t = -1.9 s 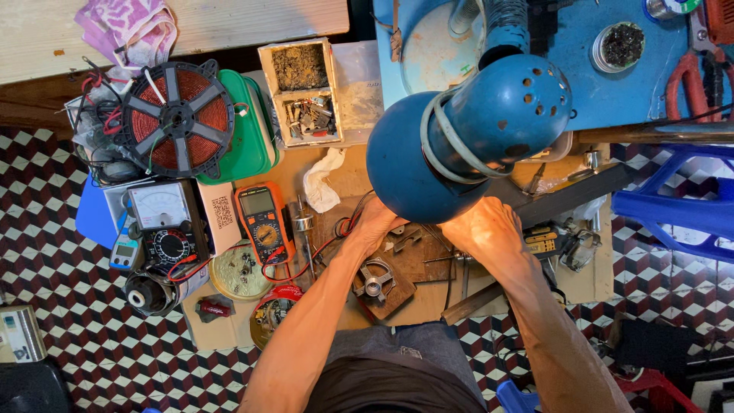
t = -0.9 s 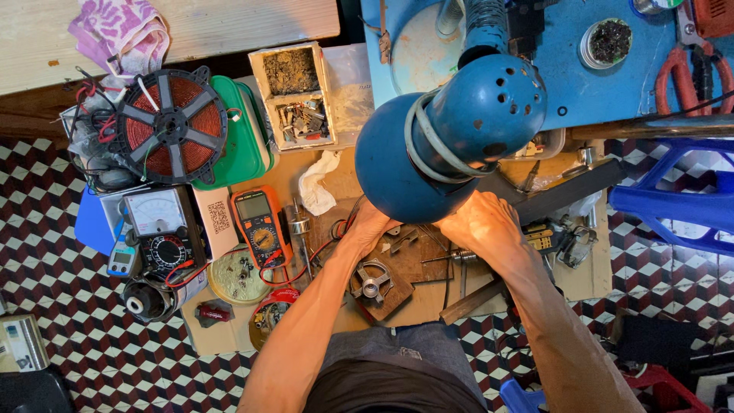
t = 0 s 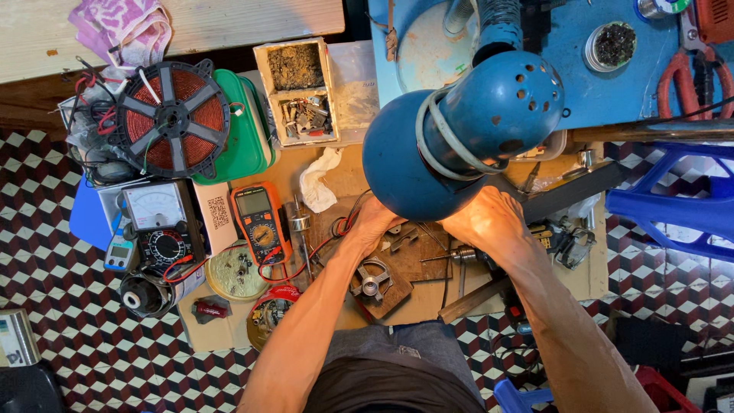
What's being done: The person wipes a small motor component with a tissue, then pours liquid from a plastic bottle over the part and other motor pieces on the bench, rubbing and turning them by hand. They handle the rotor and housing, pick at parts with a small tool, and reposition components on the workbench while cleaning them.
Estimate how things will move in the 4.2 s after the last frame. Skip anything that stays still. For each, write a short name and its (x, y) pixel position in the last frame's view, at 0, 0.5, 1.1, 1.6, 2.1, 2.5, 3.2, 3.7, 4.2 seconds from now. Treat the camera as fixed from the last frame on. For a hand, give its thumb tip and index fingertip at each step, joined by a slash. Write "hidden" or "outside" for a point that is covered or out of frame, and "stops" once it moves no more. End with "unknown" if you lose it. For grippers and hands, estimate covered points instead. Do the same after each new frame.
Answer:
clear plastic bottle with green cap: hidden hidden hidden hidden hidden hidden (616, 116) (595, 65) hidden
left hand: (411, 200)/(411, 192) (413, 204)/(411, 192) (412, 204)/(412, 192) (412, 203)/(410, 191) (411, 201)/(410, 191) (406, 194)/(407, 185) (399, 182)/(395, 152) (399, 178)/(393, 151) (418, 176)/(408, 158)
right hand: (426, 205)/(449, 199) (435, 202)/(448, 200) (439, 204)/(450, 202) (441, 206)/(451, 203) (437, 203)/(448, 200) (443, 216)/(454, 209) (563, 134)/(610, 105) (550, 100)/(619, 58) (419, 283)/(423, 273)

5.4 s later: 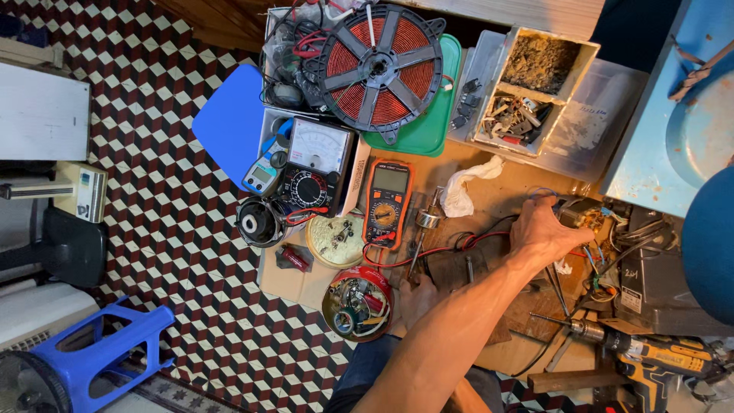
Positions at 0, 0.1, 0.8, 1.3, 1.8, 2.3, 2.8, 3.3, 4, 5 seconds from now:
metal rotor with shaft: (428, 219) (428, 219) (428, 219) (546, 336) (650, 292) (624, 273) (632, 277) hidden hidden hidden
copper-wound motor stator with wires: (581, 218) (583, 217) (548, 218) hidden hidden hidden hidden hidden hidden hidden
left hand: (593, 232)/(551, 196) (593, 233)/(550, 196) (552, 222)/(533, 193) (548, 206)/(542, 195) (540, 233)/(535, 207) (549, 234)/(542, 208) (555, 226)/(546, 202) (543, 215)/(535, 203) (532, 204)/(528, 207) (538, 201)/(521, 214)
right hand: (409, 267)/(413, 263) (408, 269)/(410, 265) (410, 274)/(404, 273) (547, 399)/(540, 390) (647, 340)/(634, 329) (627, 286)/(627, 303) (615, 279)/(615, 293) (605, 271)/(605, 283) (609, 278)/(607, 271) (613, 274)/(614, 265)

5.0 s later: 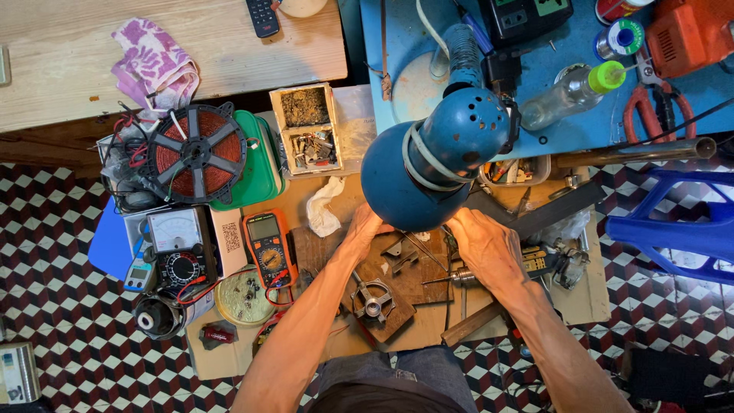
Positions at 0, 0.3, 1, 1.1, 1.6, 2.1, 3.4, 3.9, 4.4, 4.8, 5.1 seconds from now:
silver spoked motor end housing: (373, 301) (373, 301) (373, 301) (373, 301) (373, 301) (373, 301) (379, 284) (323, 308) (314, 252) (313, 226) (319, 222)
left hand: (393, 194)/(398, 208) (392, 196)/(398, 204) (391, 190)/(396, 203) (390, 187)/(395, 199) (381, 186)/(392, 195) (379, 175)/(390, 174) (394, 293)/(378, 262) (322, 304)/(330, 275) (284, 242)/(321, 227) (293, 214)/(336, 211) (291, 212)/(343, 211)
right hand: (456, 225)/(454, 218) (455, 227)/(460, 218) (447, 229)/(458, 233) (437, 231)/(445, 249) (374, 244)/(369, 262) (371, 256)/(371, 270) (461, 300)/(458, 285) (471, 285)/(465, 272) (513, 266)/(506, 253) (573, 161)/(611, 135) (562, 117)/(594, 103)

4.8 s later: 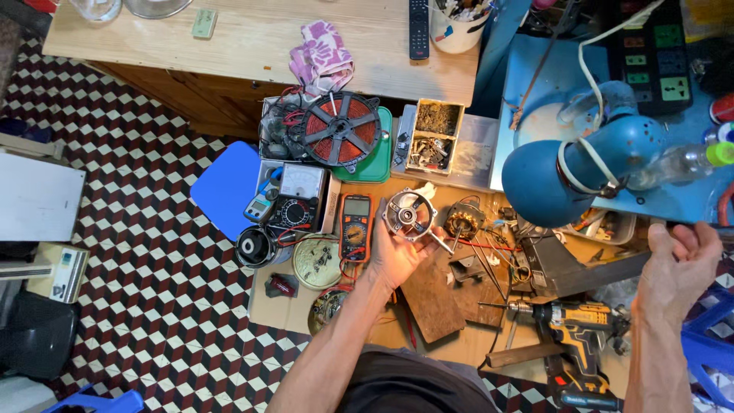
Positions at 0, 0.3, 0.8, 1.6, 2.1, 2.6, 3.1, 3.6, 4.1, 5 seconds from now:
clear plastic bottle with green cap: (677, 165) (677, 165) (669, 173) (668, 181) (627, 315) (691, 228) (677, 175) (679, 169) stops
silver spoked motor end housing: (408, 215) (408, 217) (409, 221) (432, 217) (452, 237) (446, 229) (449, 235) (425, 231) (451, 242) (480, 254)
small black flashlight with white label: (608, 174) (608, 174) (608, 174) (608, 174) (608, 174) (608, 174) (608, 174) (608, 174) (611, 182) (490, 271)
left hand: (386, 204)/(423, 213) (380, 203)/(425, 216) (381, 200)/(424, 218) (399, 183)/(438, 207) (438, 216)/(457, 224) (428, 213)/(442, 226) (439, 229)/(445, 241) (430, 239)/(423, 237) (461, 268)/(436, 227) (491, 290)/(468, 235)
right hand: (654, 235)/(697, 222) (651, 194)/(682, 193) (641, 192)/(662, 192) (673, 187)/(666, 182) (593, 305)/(613, 309) (631, 219)/(666, 219) (617, 183)/(665, 171) (654, 220)/(685, 215) (573, 184)/(616, 171) (507, 264)/(485, 254)

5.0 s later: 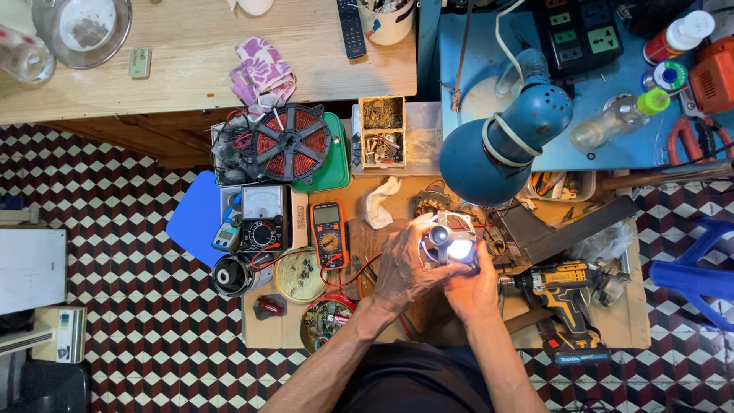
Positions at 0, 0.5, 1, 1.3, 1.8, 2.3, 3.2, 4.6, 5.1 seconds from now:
clear plastic bottle with green cap: (616, 119) (616, 119) (616, 119) (616, 119) (616, 119) (616, 119) (616, 119) (489, 325) (467, 297)
silver spoked motor end housing: (446, 240) (446, 239) (446, 241) (444, 240) (441, 241) (442, 241) (414, 241) (430, 236) (430, 239)
small black flashlight with white label: (462, 254) (464, 253) (463, 255) (461, 255) (458, 255) (456, 258) (556, 157) hidden hidden
left hand: (466, 272)/(433, 223) (466, 271)/(432, 222) (465, 274)/(433, 225) (463, 273)/(431, 224) (462, 272)/(429, 221) (459, 272)/(430, 225) (428, 259)/(401, 232) (436, 262)/(422, 215) (442, 267)/(421, 218)
right hand: (484, 242)/(462, 235) (487, 243)/(466, 238) (484, 244)/(466, 238) (483, 244)/(464, 239) (481, 245)/(462, 236) (480, 245)/(462, 239) (525, 162)/(573, 136) (481, 313)/(472, 312) (466, 275)/(445, 287)

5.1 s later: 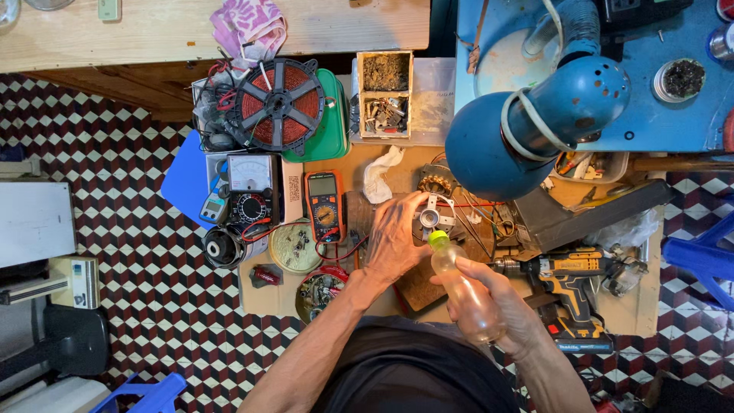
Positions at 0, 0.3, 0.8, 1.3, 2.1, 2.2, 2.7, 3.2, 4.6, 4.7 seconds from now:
clear plastic bottle with green cap: (466, 291) (465, 286) (461, 287) (461, 283) (463, 279) (463, 278) (459, 278) (456, 278) (463, 273) (463, 264)
silver spoked motor end housing: (432, 218) (433, 219) (432, 220) (431, 219) (433, 219) (433, 219) (432, 217) (431, 216) (411, 202) (413, 204)
left hand: (443, 247)/(424, 195) (439, 247)/(426, 195) (427, 247)/(427, 195) (430, 248)/(426, 195) (446, 248)/(426, 195) (441, 248)/(426, 195) (430, 247)/(425, 193) (426, 243)/(424, 192) (381, 186)/(433, 200) (384, 189)/(431, 203)
right hand: (467, 262)/(445, 269) (465, 254)/(442, 265) (462, 255)/(440, 262) (463, 253)/(441, 252) (471, 247)/(445, 250) (471, 246)/(445, 251) (472, 246)/(442, 248) (470, 247)/(441, 247) (458, 282)/(471, 257) (456, 274)/(477, 256)

